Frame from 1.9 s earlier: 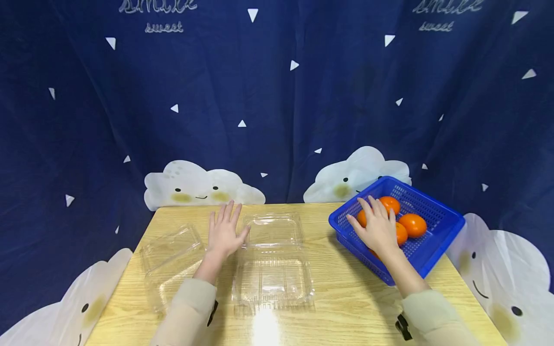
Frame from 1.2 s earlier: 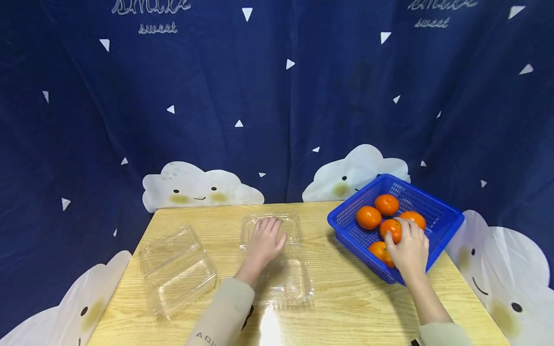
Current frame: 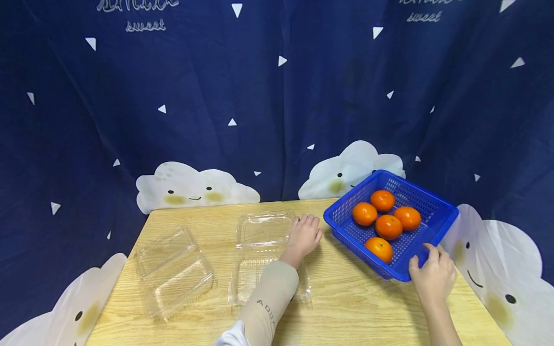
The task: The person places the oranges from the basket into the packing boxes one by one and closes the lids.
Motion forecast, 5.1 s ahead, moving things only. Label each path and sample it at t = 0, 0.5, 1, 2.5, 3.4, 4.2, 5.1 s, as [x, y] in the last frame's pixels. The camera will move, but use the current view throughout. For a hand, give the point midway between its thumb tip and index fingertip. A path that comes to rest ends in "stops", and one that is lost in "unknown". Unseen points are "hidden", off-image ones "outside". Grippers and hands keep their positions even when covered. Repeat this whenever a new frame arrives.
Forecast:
left hand: [322, 224] [331, 218] [334, 214] [334, 215] [333, 218] [332, 220] [332, 224]

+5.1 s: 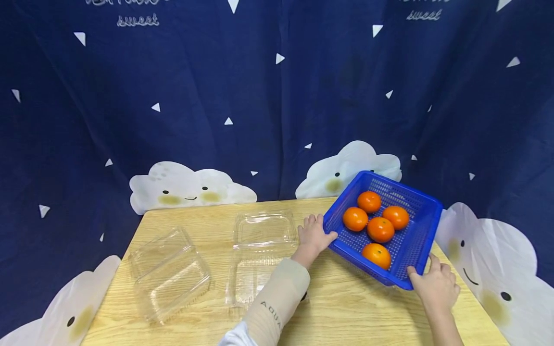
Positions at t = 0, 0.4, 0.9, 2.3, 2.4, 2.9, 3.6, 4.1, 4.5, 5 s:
blue plastic basket: [383, 228] [382, 228] [379, 230] [374, 233] [374, 233] [373, 234] [373, 235] [374, 235] stops
left hand: [330, 224] [329, 223] [327, 226] [328, 241] [328, 242] [328, 247] [328, 256] [333, 260] [338, 264] [344, 269]
right hand: [422, 261] [423, 260] [424, 259] [424, 256] [424, 256] [424, 258] [423, 256] [425, 254] [428, 254] [433, 253]

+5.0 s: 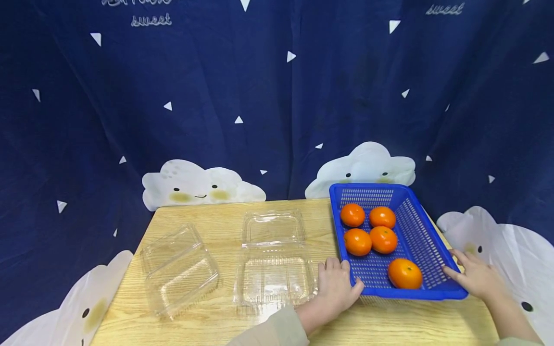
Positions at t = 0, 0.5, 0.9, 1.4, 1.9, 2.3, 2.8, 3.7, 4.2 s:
left hand: [353, 272] [359, 280] [362, 281] [367, 285] [367, 285] [368, 287] [348, 276] [280, 264] [252, 265]
right hand: [447, 259] [450, 258] [451, 258] [453, 257] [453, 257] [452, 255] [446, 242] [399, 230] [375, 234]

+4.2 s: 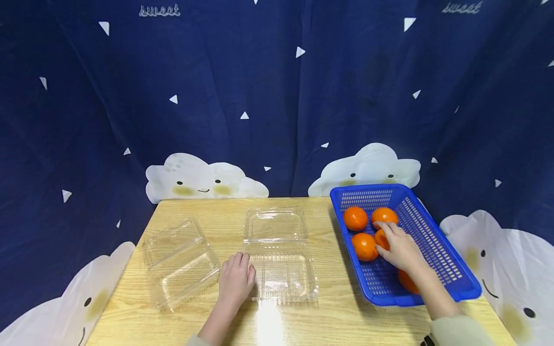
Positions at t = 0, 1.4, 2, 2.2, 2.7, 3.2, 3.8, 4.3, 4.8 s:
orange: [364, 247] [362, 247] [362, 246] [362, 246] [363, 246] [368, 235] [361, 226] [344, 227] [317, 238]
left hand: [253, 262] [241, 277] stops
right hand: [378, 234] [360, 247] [358, 247] [359, 247] [362, 246] [367, 235] [362, 226] [344, 228] [317, 240]

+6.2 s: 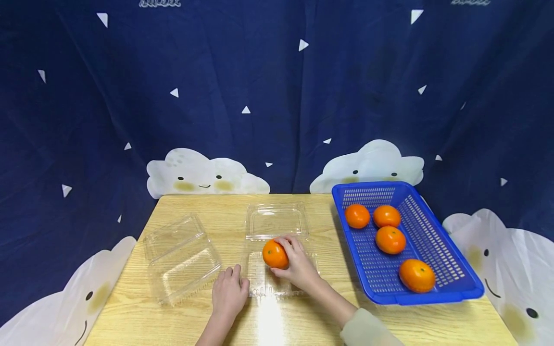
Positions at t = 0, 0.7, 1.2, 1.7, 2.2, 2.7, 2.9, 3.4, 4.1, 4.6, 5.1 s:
orange: [275, 255] [263, 258] stops
right hand: [275, 255] [263, 258] [258, 259] [258, 255] [260, 254] [260, 255] [261, 256] [267, 254] [303, 246] [338, 236] [369, 238]

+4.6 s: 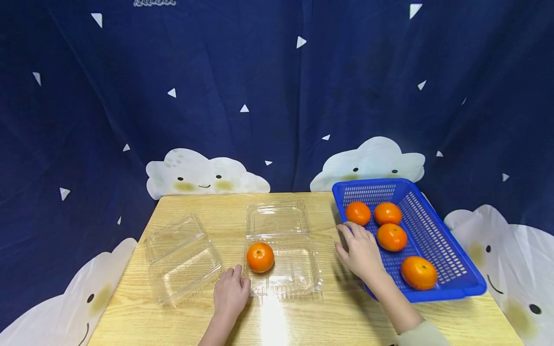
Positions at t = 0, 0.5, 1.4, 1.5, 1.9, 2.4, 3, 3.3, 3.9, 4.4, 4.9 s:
orange: [419, 273] [419, 273] [419, 273] [419, 273] [414, 273] [413, 271] [413, 270] [412, 269] [408, 261] [403, 251] [395, 242]
right hand: [339, 235] [370, 236] [411, 253] [413, 254] [414, 257] [411, 261] [411, 264] [410, 264] [407, 258] [403, 249] [395, 238]

